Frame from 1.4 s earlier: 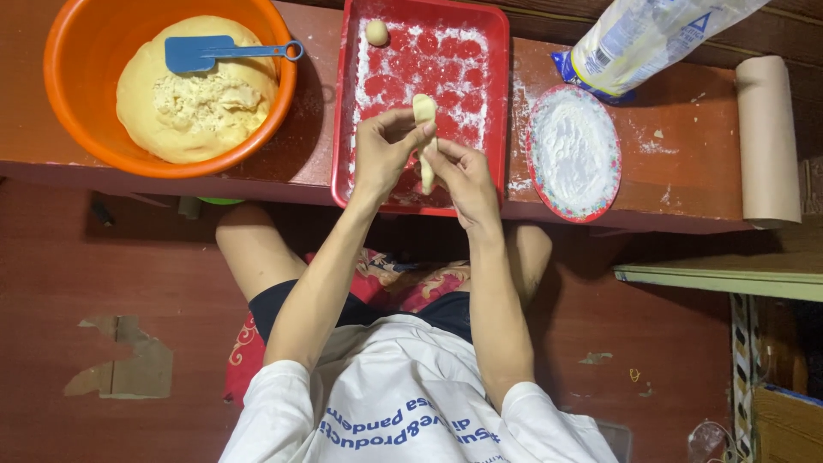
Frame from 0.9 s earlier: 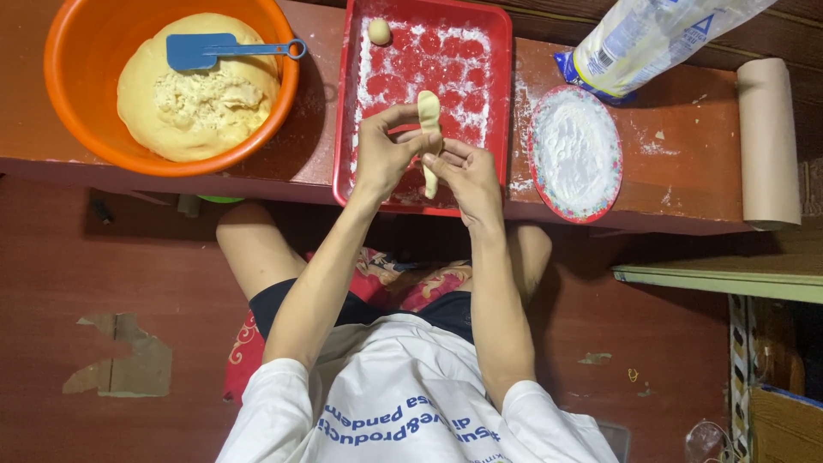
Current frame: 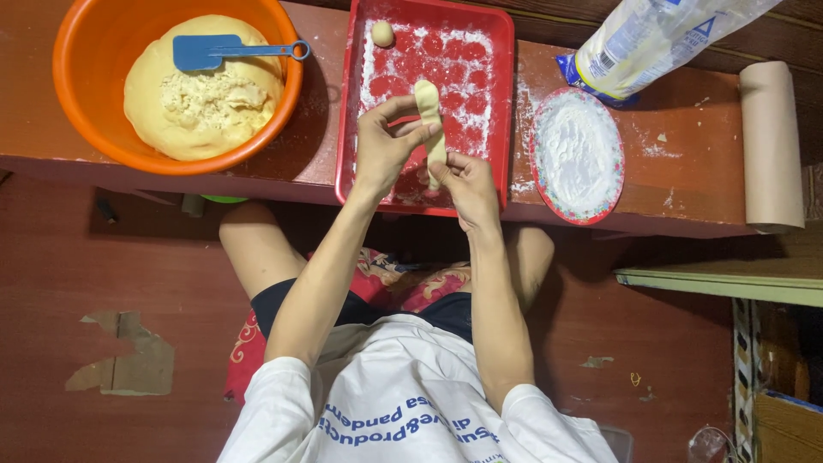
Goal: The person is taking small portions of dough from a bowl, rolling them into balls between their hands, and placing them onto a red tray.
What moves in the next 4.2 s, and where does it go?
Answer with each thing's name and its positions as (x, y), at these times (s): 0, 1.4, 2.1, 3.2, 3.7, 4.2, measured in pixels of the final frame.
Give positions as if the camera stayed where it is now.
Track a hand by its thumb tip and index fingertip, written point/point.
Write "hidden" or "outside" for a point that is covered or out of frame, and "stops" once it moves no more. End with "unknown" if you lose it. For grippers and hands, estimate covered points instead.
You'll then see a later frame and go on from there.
small piece of yellow dough: (432, 131) (423, 127) (423, 121) (435, 151) (418, 141) (418, 145)
left hand: (442, 128)/(427, 96) (427, 119)/(414, 83) (424, 108)/(409, 75) (429, 131)/(432, 120) (409, 122)/(409, 117) (422, 126)/(413, 117)
right hand: (427, 161)/(425, 160) (427, 165)/(420, 157) (430, 182)/(438, 147) (438, 139)/(443, 127) (415, 163)/(431, 128) (409, 173)/(412, 164)

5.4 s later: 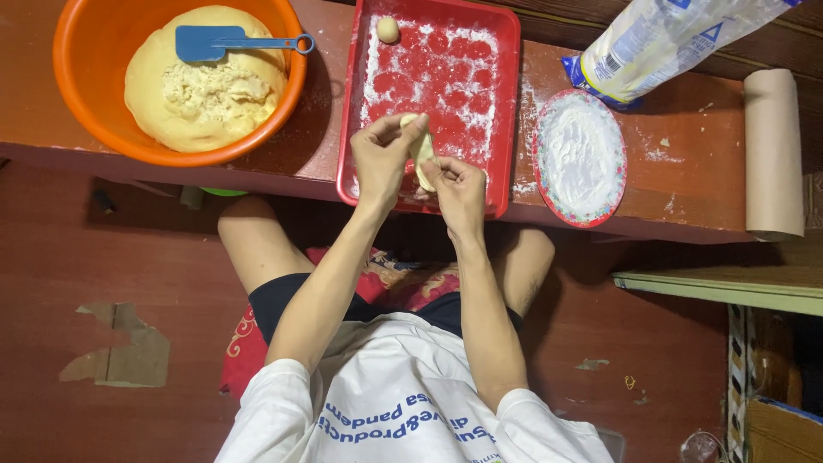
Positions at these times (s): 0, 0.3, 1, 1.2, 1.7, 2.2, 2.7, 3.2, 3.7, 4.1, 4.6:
small piece of yellow dough: (423, 152) (418, 140) (432, 144) (432, 142) (423, 141) (443, 142) (436, 147) (435, 145) (441, 152) (432, 153) (429, 138)
left hand: (425, 119)/(415, 114) (385, 103)/(405, 106) (439, 153)/(433, 132) (428, 143)/(434, 139) (437, 142)/(423, 125) (439, 157)/(436, 151) (432, 165)/(423, 143) (436, 153)/(431, 148) (435, 157)/(439, 159) (436, 149)/(434, 138) (429, 141)/(423, 127)
right hand: (424, 159)/(422, 162) (419, 196)/(420, 155) (432, 152)/(441, 144) (427, 149)/(437, 126) (421, 162)/(420, 150) (446, 147)/(438, 138) (443, 156)/(451, 138) (443, 153)/(452, 132) (449, 142)/(455, 130) (450, 137)/(441, 133) (429, 156)/(427, 154)

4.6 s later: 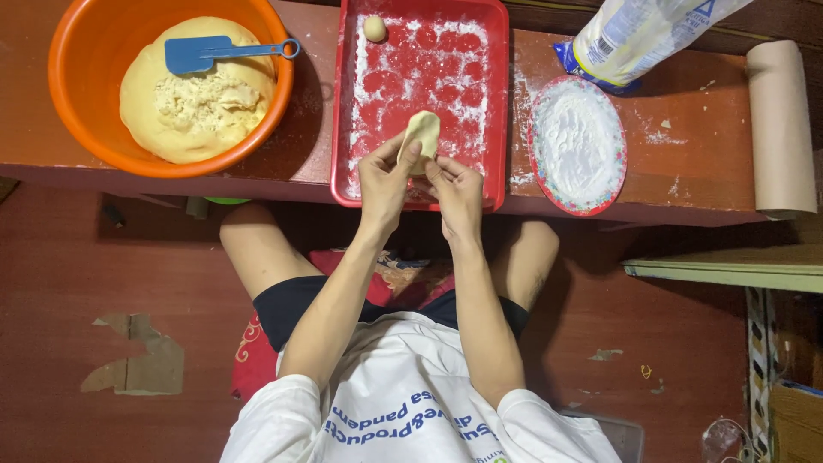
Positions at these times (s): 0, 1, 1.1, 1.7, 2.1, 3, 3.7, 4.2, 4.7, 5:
small piece of yellow dough: (422, 140) (428, 161) (429, 157) (414, 166) (429, 156) (425, 163) (444, 149) (438, 151) (422, 156) (425, 175)
left hand: (420, 143)/(414, 129) (426, 157)/(421, 147) (427, 151)/(421, 142) (411, 151)/(408, 135) (425, 155)/(419, 134) (411, 152)/(431, 141) (460, 209)/(456, 164) (422, 153)/(424, 139) (427, 160)/(417, 143) (422, 163)/(419, 158)
right hand: (422, 158)/(421, 156) (432, 153)/(436, 145) (437, 153)/(439, 141) (426, 189)/(415, 158) (437, 156)/(441, 146) (425, 169)/(425, 153) (459, 146)/(452, 134) (439, 153)/(433, 139) (415, 163)/(431, 132) (414, 204)/(413, 155)

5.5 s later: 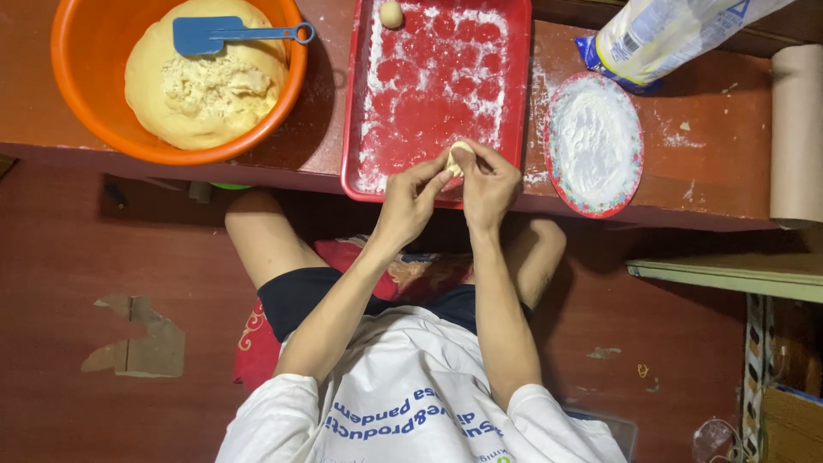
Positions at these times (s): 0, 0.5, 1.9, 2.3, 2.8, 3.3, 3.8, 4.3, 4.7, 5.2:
small piece of yellow dough: (458, 158) (448, 154) hidden (429, 198) (419, 202) (409, 206) (399, 221) (412, 217) (422, 214) (435, 210)
left hand: (450, 177)/(454, 158) (466, 153)/(464, 140) (379, 140)/(422, 96) (394, 162)/(453, 179) (363, 159)/(428, 146) (361, 152)/(425, 121) (340, 134)/(413, 103) (378, 155)/(444, 136) (385, 144)/(432, 120) (416, 173)/(450, 143)
right hand: (450, 151)/(462, 139) (456, 162)/(443, 155) (424, 162)/(409, 86) (430, 142)/(421, 62) (378, 182)/(380, 108) (404, 210)/(411, 123) (394, 253)/(386, 152) (393, 249)/(409, 139) (373, 217)/(384, 129) (448, 164)/(467, 86)

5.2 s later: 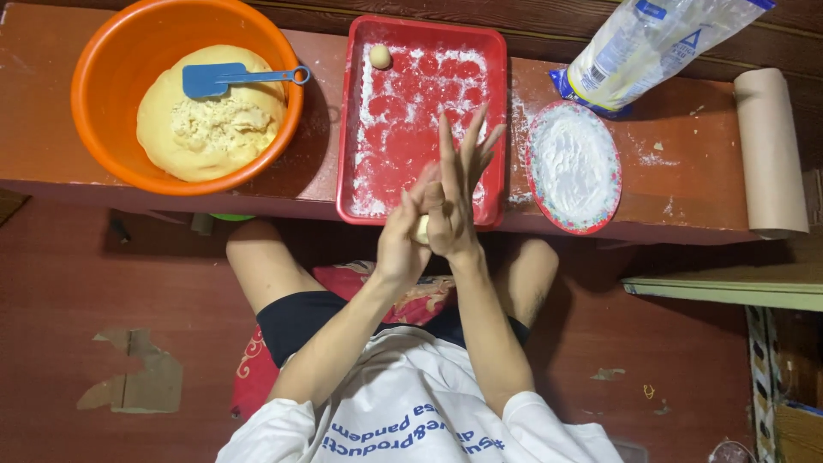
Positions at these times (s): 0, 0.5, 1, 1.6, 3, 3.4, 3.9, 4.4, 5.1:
small piece of yellow dough: (423, 229) (413, 227) (411, 230) (408, 232) hidden (433, 226) (430, 232) (417, 211) (403, 189)
left hand: (404, 195)/(435, 167) (341, 167)/(414, 138) (332, 178)/(402, 142) (355, 186)/(425, 167) (358, 228)/(412, 156) (353, 178)/(429, 137) (367, 185)/(443, 137) (382, 178)/(449, 165) (394, 177)/(403, 155)
right hand: (432, 185)/(446, 115) (392, 237)/(402, 145) (348, 308)/(336, 210) (354, 298)/(343, 201) (377, 256)/(382, 156) (481, 213)/(469, 117) (485, 239)/(480, 121) (408, 204)/(414, 133) (435, 188)/(430, 164)

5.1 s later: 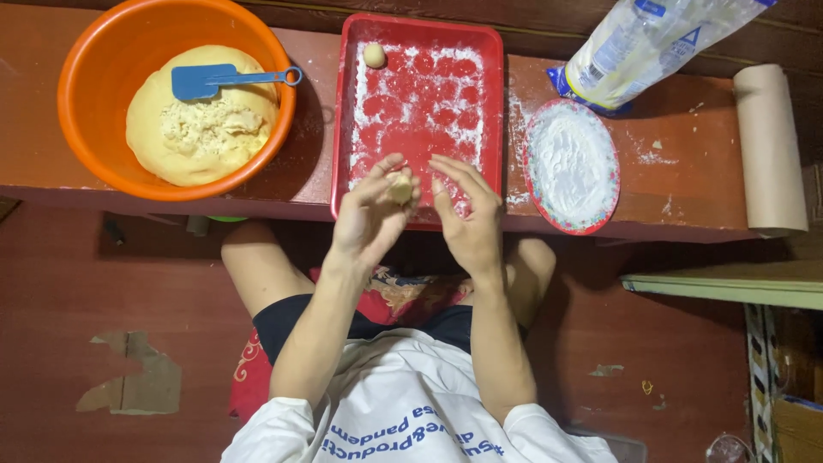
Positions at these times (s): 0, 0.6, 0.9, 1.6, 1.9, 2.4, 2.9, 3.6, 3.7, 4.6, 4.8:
small piece of yellow dough: (399, 188) (403, 172) (415, 178) (438, 177) (434, 182) (439, 182) (443, 177) (420, 174) (422, 175) (433, 176) (437, 175)
left hand: (390, 175)/(399, 153) (405, 179)/(402, 148) (430, 195)/(415, 160) (411, 178)/(418, 159) (417, 185)/(422, 168) (430, 193)/(428, 173) (446, 187)/(441, 166) (428, 176)/(418, 157) (429, 179)/(411, 148) (429, 175)/(431, 167) (437, 175)/(434, 161)
right hand: (431, 186)/(426, 162) (432, 190)/(433, 158) (439, 189)/(435, 161) (435, 187)/(443, 155) (432, 190)/(450, 152) (433, 188)/(456, 159) (442, 184)/(451, 160) (451, 189)/(448, 161) (454, 190)/(449, 165) (437, 186)/(444, 162) (440, 184)/(449, 160)

